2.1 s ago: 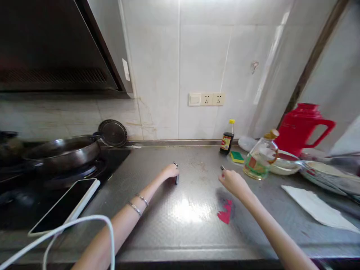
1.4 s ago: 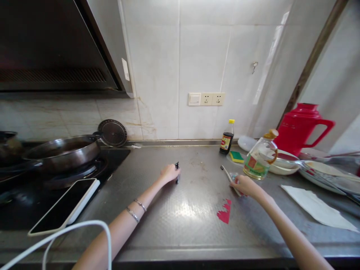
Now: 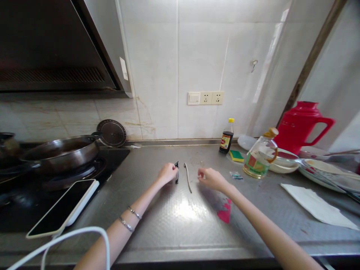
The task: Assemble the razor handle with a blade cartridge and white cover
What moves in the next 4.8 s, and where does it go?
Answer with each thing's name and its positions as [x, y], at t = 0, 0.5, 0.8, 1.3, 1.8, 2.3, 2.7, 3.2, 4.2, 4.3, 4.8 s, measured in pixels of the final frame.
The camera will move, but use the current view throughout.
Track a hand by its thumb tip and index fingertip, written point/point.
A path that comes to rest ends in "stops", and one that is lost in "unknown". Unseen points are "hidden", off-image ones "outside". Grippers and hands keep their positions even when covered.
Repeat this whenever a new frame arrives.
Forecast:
black and silver razor handle: [177, 175] [180, 167] stops
clear case of spare blade cartridges: [236, 175] [236, 175] [237, 175] [235, 173] [205, 173] [199, 172] [197, 172] stops
left hand: [176, 169]/[176, 173] [197, 190]/[194, 184] [194, 191]/[194, 190] [193, 187]/[193, 188] [205, 182]/[201, 168] [200, 180]/[197, 169] [198, 178]/[193, 171] [194, 171]/[193, 164] [165, 170]/[165, 166] stops
right hand: [201, 178]/[200, 177] [243, 181]/[231, 173] [242, 180]/[232, 173] [239, 178]/[231, 167] [212, 180]/[202, 167] [207, 178]/[198, 163] [215, 179]/[207, 164] [217, 172]/[211, 161] [213, 167]/[211, 164] stops

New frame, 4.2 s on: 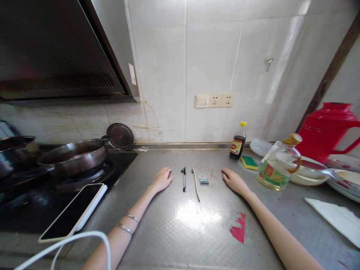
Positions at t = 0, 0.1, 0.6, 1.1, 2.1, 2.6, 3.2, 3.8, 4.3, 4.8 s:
black and silver razor handle: [184, 181] [184, 181] [184, 181] [185, 179] [186, 171] [197, 180] [195, 186] [200, 183] [209, 177] [206, 145]
green razor blade cartridge: [183, 170] [183, 170] [183, 170] [183, 169] [187, 160] [192, 164] [189, 170] [182, 169] [185, 178] [185, 178]
left hand: [171, 175]/[172, 171] [171, 175]/[172, 171] [171, 175]/[172, 171] [190, 187]/[183, 185] [186, 177]/[184, 182] [182, 169]/[184, 176] [186, 163]/[196, 164] [181, 162]/[190, 165] [181, 163]/[185, 168] [185, 151]/[185, 150]
right hand: [224, 175]/[221, 170] [224, 175]/[221, 170] [223, 175]/[220, 171] [224, 175]/[220, 171] [191, 167]/[187, 170] [194, 166]/[191, 170] [189, 171]/[189, 177] [196, 166]/[195, 172] [205, 162]/[203, 166] [204, 132]/[202, 137]

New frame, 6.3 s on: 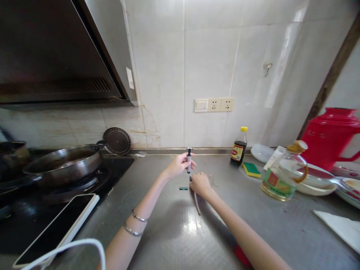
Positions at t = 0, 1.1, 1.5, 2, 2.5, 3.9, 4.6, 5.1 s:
left hand: [193, 163]/[195, 156] [191, 163]/[196, 164] [189, 162]/[194, 164] [189, 164]/[194, 166] [190, 165]/[195, 166] stops
right hand: [193, 182]/[194, 182] [209, 154]/[200, 150] [208, 155]/[200, 152] [209, 155]/[201, 151] [207, 155]/[200, 151] [206, 155]/[199, 153] [207, 156]/[199, 153] [209, 158]/[202, 155]

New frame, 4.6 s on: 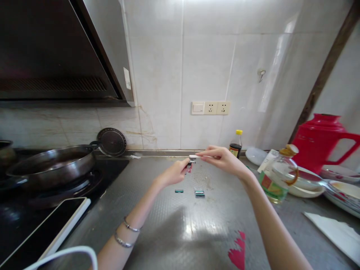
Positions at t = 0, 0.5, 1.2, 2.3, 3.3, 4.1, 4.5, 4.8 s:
white toothbrush: [201, 157] [203, 160] [206, 151] stops
left hand: [188, 169]/[192, 171] [188, 169]/[192, 171] [191, 164]/[192, 160] [190, 159]/[191, 170] stops
right hand: [202, 159]/[195, 156] [205, 161]/[197, 158] [209, 153]/[202, 148] [205, 156]/[200, 151] [208, 155]/[203, 151] stops

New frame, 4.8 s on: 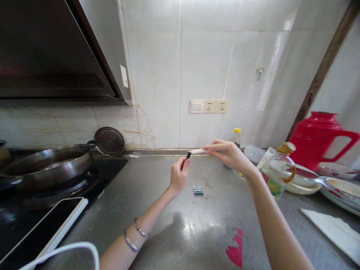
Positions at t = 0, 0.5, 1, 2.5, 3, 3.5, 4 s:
white toothbrush: [205, 151] [206, 151] [207, 150] [205, 147] [206, 158] [202, 165] [202, 169]
left hand: [189, 159]/[188, 168] [188, 159]/[188, 167] [188, 159]/[188, 167] [188, 159]/[189, 164] stops
right hand: [208, 152]/[201, 150] [208, 152]/[202, 150] [208, 152]/[203, 149] [209, 150]/[202, 145] [202, 153]/[199, 144] [200, 161]/[198, 151] [199, 162]/[198, 152]

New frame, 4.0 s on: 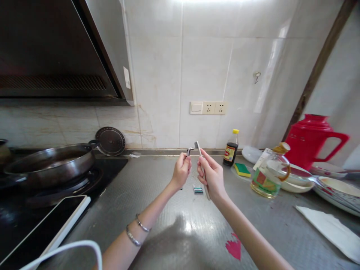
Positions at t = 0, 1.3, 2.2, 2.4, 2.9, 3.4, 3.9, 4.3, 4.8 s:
white toothbrush: [202, 167] [199, 172] [196, 169] [201, 164] [198, 166] [197, 168] [202, 166] [198, 169] [199, 167]
right hand: [200, 160]/[199, 150] [199, 162]/[198, 152] [195, 164]/[197, 153] [198, 161]/[201, 151] [198, 165]/[200, 153] [196, 168]/[200, 155] [203, 166]/[203, 154] [197, 170]/[197, 158] [197, 172]/[198, 158]

